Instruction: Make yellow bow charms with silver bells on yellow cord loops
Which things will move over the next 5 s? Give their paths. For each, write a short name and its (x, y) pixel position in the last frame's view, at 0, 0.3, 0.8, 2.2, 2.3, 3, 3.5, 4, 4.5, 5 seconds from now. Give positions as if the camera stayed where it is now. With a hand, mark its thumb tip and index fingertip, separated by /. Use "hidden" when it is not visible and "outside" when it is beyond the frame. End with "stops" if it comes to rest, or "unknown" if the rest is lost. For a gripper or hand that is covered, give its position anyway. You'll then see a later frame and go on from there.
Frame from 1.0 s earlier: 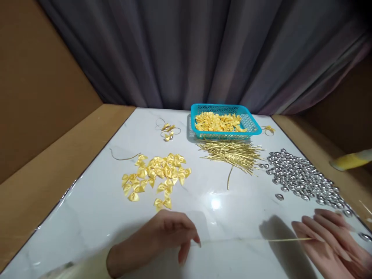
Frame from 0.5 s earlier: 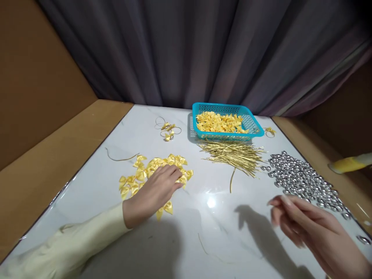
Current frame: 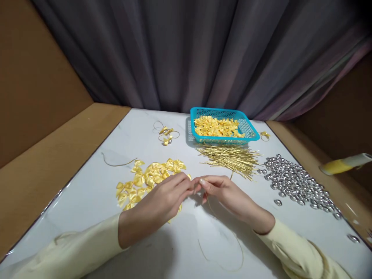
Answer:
yellow satin bow: (174, 205) (174, 206) (194, 197) (277, 151) (276, 156) (259, 152) (265, 146) (269, 160) (268, 167) (268, 170)
thin yellow cord with needle: (237, 240) (240, 242) (243, 251) (285, 239) (284, 238) (273, 229) (271, 225) (286, 204) stops
left hand: (189, 189)/(193, 197) (176, 198)/(175, 203) (191, 198)/(186, 203) (254, 152)/(256, 188) (254, 154)/(252, 188) (249, 153)/(234, 172) (253, 150)/(243, 171) (253, 166)/(245, 173) (249, 171)/(245, 184) (248, 173)/(242, 187)
right hand: (197, 180)/(193, 193) (203, 180)/(200, 191) (199, 186)/(192, 194) (258, 171)/(245, 169) (255, 174)/(243, 169) (252, 167)/(245, 184) (264, 159)/(253, 171) (281, 171)/(273, 172) (285, 174)/(266, 178) (293, 175)/(269, 180)

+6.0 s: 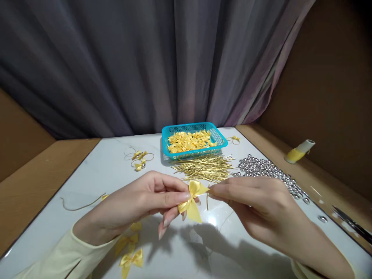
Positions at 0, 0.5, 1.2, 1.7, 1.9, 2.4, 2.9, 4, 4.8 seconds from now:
yellow satin bow: (193, 199) (194, 203) (195, 201) (196, 199) (195, 201) (195, 196) (196, 193) (191, 184) (192, 185)
thin yellow cord with needle: (224, 222) (224, 222) (207, 196) (208, 195) (206, 196) (205, 193) (205, 193) (217, 231) (217, 228)
left hand: (193, 195)/(188, 212) (195, 198)/(190, 217) (197, 202)/(195, 216) (193, 205)/(194, 219) (191, 208)/(192, 219) (196, 202)/(194, 216) (197, 195)/(196, 206) (188, 187)/(185, 208) (189, 191)/(187, 213)
right hand: (232, 194)/(212, 207) (234, 197)/(217, 212) (240, 203)/(224, 219) (237, 203)/(225, 221) (237, 202)/(225, 224) (234, 203)/(215, 215) (226, 200)/(208, 207) (214, 198)/(200, 202) (219, 203)/(199, 197)

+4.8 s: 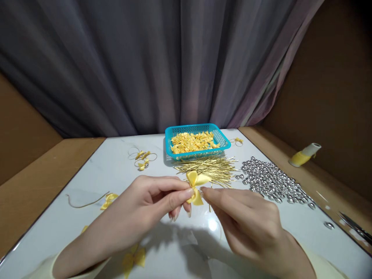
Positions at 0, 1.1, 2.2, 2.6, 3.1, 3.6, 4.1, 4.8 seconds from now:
yellow satin bow: (195, 187) (197, 186) (197, 198) (197, 204) (198, 208) (203, 225) (203, 231) (204, 212)
thin yellow cord with needle: (220, 231) (218, 216) (194, 234) (190, 233) (190, 236) (196, 250) (191, 249) (190, 236)
left hand: (192, 192)/(190, 214) (201, 193)/(197, 215) (200, 205)/(202, 205) (192, 200)/(196, 208) (195, 202)/(198, 212) (202, 219)/(199, 234) (201, 225)/(198, 241) (205, 210)/(204, 219)
right hand: (223, 206)/(202, 199) (221, 195)/(211, 207) (205, 196)/(211, 196) (208, 205)/(213, 210) (209, 212)/(218, 221) (206, 223)/(223, 231) (208, 215)/(219, 226) (201, 206)/(214, 217)

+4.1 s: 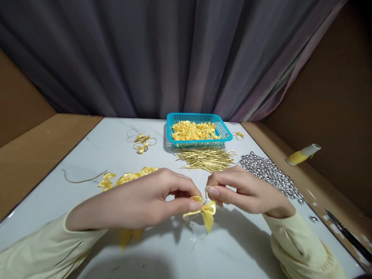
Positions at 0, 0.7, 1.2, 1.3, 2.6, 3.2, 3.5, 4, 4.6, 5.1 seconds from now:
yellow satin bow: (203, 210) (206, 193) (205, 207) (204, 208) (205, 195) (208, 196) (208, 196) (216, 226) (221, 227) (219, 245)
thin yellow cord with needle: (191, 225) (191, 213) (194, 219) (194, 220) (193, 213) (195, 214) (195, 215) (228, 185) (264, 153) (264, 157)
left hand: (202, 204)/(198, 219) (207, 190)/(204, 199) (209, 204)/(201, 212) (210, 205)/(199, 214) (213, 195)/(205, 201) (211, 195)/(207, 203) (209, 199)/(205, 205) (220, 230)/(209, 231) (221, 222)/(213, 238) (223, 243)/(216, 251)
right hand: (210, 195)/(219, 207) (204, 186)/(215, 198) (200, 199)/(216, 205) (200, 199)/(215, 205) (212, 173)/(211, 187) (199, 186)/(215, 196) (200, 174)/(218, 191) (247, 125)/(262, 147) (292, 113)/(300, 129) (286, 119)/(291, 128)

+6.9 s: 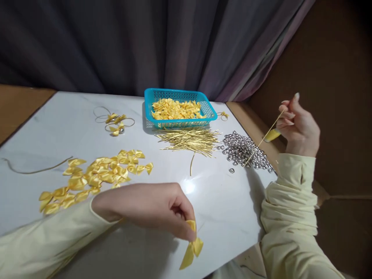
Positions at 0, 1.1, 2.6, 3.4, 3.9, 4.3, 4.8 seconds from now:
yellow satin bow: (192, 244) (197, 229) (193, 233) (179, 210) (169, 193) (176, 168) (179, 148)
thin yellow cord with needle: hidden (195, 225) (227, 188) (208, 170) (204, 162) (287, 59) hidden
small silver bell: (231, 170) (231, 170) hidden hidden hidden hidden (252, 128)
left hand: (200, 244)/(187, 248) (192, 238)/(187, 238) (192, 248)/(185, 243) (190, 204)/(174, 211) (175, 187)/(162, 198) (180, 165)/(170, 178) (180, 143)/(181, 158)

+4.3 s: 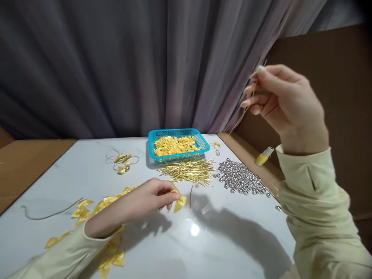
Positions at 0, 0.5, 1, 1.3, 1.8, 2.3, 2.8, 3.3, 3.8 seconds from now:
yellow satin bow: (179, 200) (180, 183) (152, 155) (150, 156) (186, 186) (188, 189) (187, 172) (197, 174) (208, 183)
thin yellow cord with needle: (237, 124) (270, 94) (262, 129) (192, 163) (195, 143) (248, 128) (272, 134) (300, 136) (325, 135)
small silver bell: hidden (224, 166) (194, 179) (168, 190) (175, 190) (182, 191) (189, 191) (207, 192) (225, 193)
left hand: (182, 197)/(175, 210) (181, 179)/(182, 190) (152, 151)/(155, 158) (154, 152)/(159, 157) (185, 183)/(185, 194) (186, 185)/(184, 199) (188, 168)/(189, 175) (198, 166)/(197, 177) (210, 179)/(209, 185)
right hand: (257, 73)/(254, 80) outside unknown

